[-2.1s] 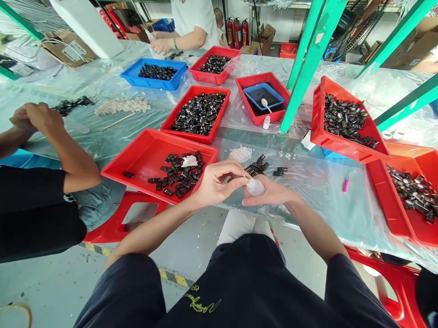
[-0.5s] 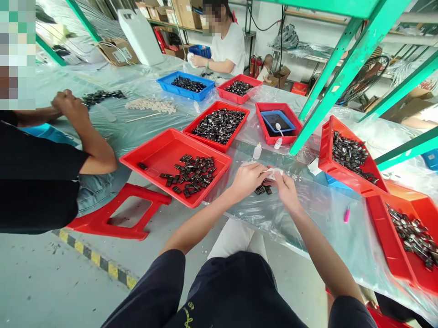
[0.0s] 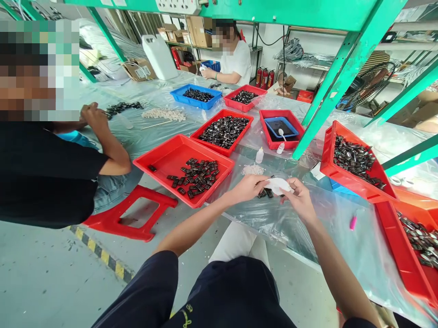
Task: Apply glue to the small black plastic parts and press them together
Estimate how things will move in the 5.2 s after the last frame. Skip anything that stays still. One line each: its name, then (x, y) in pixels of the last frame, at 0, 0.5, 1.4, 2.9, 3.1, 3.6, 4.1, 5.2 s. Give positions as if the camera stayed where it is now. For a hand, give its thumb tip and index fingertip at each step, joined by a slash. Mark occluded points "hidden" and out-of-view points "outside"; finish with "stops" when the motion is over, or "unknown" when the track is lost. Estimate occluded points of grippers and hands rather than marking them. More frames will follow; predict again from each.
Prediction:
small translucent glue bottle: (259, 156) (259, 156) (261, 159) (300, 152) (310, 153) (310, 151) (317, 155) (298, 144)
white tissue: (278, 185) (271, 182) (262, 151) (313, 146) (324, 146) (324, 141) (331, 145) (306, 131)
left hand: (270, 181)/(271, 188) (268, 172)/(260, 182) (259, 154)/(262, 154) (309, 147)/(308, 147) (320, 153)/(317, 147) (316, 134)/(316, 153) (328, 149)/(320, 160) (309, 131)/(307, 133)
right hand: (279, 186)/(284, 187) (273, 178)/(275, 178) (266, 155)/(261, 155) (301, 160)/(297, 162) (299, 160)/(304, 162) (335, 143)/(325, 142) (335, 140)/(324, 145) (294, 146)/(297, 142)

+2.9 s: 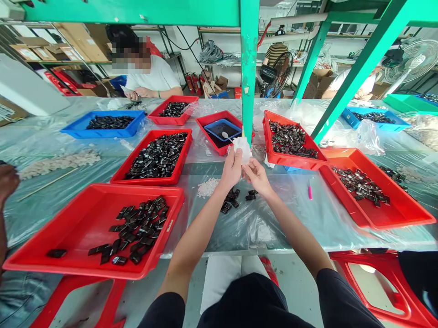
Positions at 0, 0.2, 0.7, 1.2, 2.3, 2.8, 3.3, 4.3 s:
small translucent glue bottle: (240, 155) (249, 152) (245, 153) (252, 154) (233, 149) (232, 158) (232, 156) (239, 148)
white tissue: (242, 149) (252, 146) (245, 146) (253, 149) (229, 141) (222, 147) (225, 150) (234, 143)
left hand: (243, 148)/(247, 145) (254, 151)/(253, 143) (240, 135)/(253, 151) (257, 146)/(259, 156) (235, 134)/(236, 134) (229, 131)/(221, 145) (230, 134)/(220, 147) (224, 126)/(237, 127)
right hand: (242, 164)/(243, 164) (243, 162)/(249, 162) (260, 138)/(255, 138) (259, 136)/(256, 141) (229, 153)/(234, 145) (235, 143)/(241, 162) (230, 148)/(231, 150) (244, 134)/(238, 152)

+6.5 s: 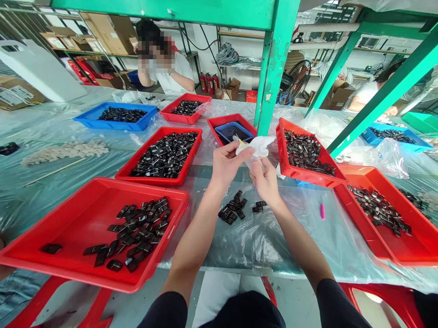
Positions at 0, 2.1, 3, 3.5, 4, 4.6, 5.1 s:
small translucent glue bottle: (253, 159) (253, 159) (254, 156) (215, 158) (211, 166) stops
white tissue: (259, 146) (255, 156) (256, 157) (248, 165) (224, 172) stops
left hand: (257, 148)/(251, 152) (257, 153)/(253, 149) (258, 160)/(255, 154) (221, 163)/(216, 160) (216, 171)/(210, 164) (240, 182)/(241, 187) (248, 181)/(250, 182)
right hand: (249, 159)/(247, 161) (255, 159)/(248, 157) (261, 147)/(249, 153) (247, 162)/(247, 158) (237, 176)/(234, 172) (268, 187)/(265, 184) (254, 212)/(255, 205)

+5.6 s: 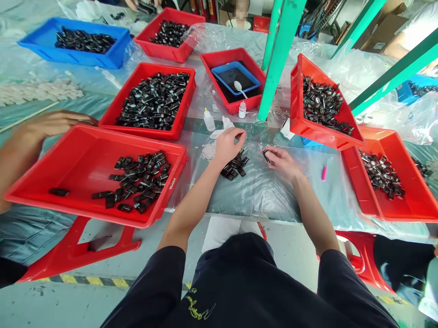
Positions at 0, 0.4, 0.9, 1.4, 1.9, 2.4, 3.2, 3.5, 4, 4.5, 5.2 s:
bunch of small black plastic parts: (268, 157) (261, 154) (250, 167) (256, 166) (250, 170) (278, 150) (275, 153) (275, 154) (275, 156) (274, 157) (274, 160)
left hand: (243, 135)/(246, 137) (241, 134)/(244, 136) (241, 135)/(245, 138) (241, 136)/(244, 138) (241, 136)/(244, 138) (260, 150)/(262, 150) (261, 147)/(261, 148) (260, 146)/(264, 146) (265, 151)/(263, 149) (266, 152)/(262, 153) (265, 156)/(263, 157)
right hand: (264, 154)/(261, 154) (244, 154)/(258, 159) (245, 172)/(248, 164) (253, 165)/(253, 163) (247, 172)/(251, 168) (271, 149)/(271, 155) (268, 154)/(267, 159) (267, 155)/(265, 159) (267, 156)/(268, 162) (267, 157)/(267, 164) (266, 161)/(267, 168)

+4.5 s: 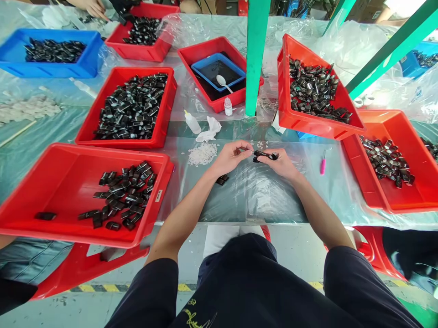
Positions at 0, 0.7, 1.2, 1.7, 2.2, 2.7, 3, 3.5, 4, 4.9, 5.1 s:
bunch of small black plastic parts: (265, 156) (265, 159) (273, 147) (273, 147) (272, 148) (270, 150) (268, 151) (264, 152) (261, 155) (270, 161) (272, 159)
left hand: (254, 152)/(252, 153) (254, 156)/(253, 156) (249, 149)/(255, 141) (251, 152)/(251, 154) (259, 151)/(259, 152) (260, 151)/(258, 152) (258, 153)/(256, 154) (259, 151)/(259, 145) (258, 148)/(257, 150) (239, 136)/(240, 139) (229, 145)/(228, 146)
right hand: (256, 157)/(259, 163) (256, 162)/(258, 168) (265, 145)/(274, 155) (265, 145)/(275, 156) (265, 147)/(271, 157) (263, 150)/(270, 159) (261, 152)/(271, 160) (259, 151)/(267, 161) (256, 152)/(264, 161) (262, 145)/(261, 154) (266, 148)/(266, 152)

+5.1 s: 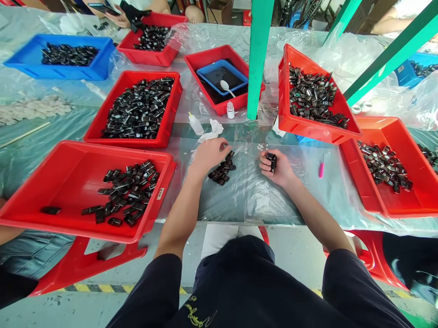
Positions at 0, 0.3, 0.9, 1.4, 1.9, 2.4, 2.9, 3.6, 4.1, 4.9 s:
bunch of small black plastic parts: (272, 161) (272, 161) (257, 161) (259, 155) (257, 159) (277, 145) (279, 144) (273, 149) (264, 156) (261, 159)
left hand: (230, 147)/(229, 147) (228, 164)/(231, 156) (250, 163)/(250, 160) (255, 159)/(254, 155) (253, 159)/(255, 157) (254, 152)/(255, 147) (256, 151)/(255, 152) (249, 150)/(250, 151) (256, 151)/(252, 152) (256, 151)/(253, 154)
right hand: (266, 150)/(266, 154) (266, 145)/(268, 157) (249, 164)/(250, 161) (256, 156)/(253, 157) (252, 164)/(252, 160) (269, 145)/(269, 146) (270, 144)/(271, 146) (264, 149)/(264, 148) (255, 158)/(255, 154) (255, 161)/(253, 155)

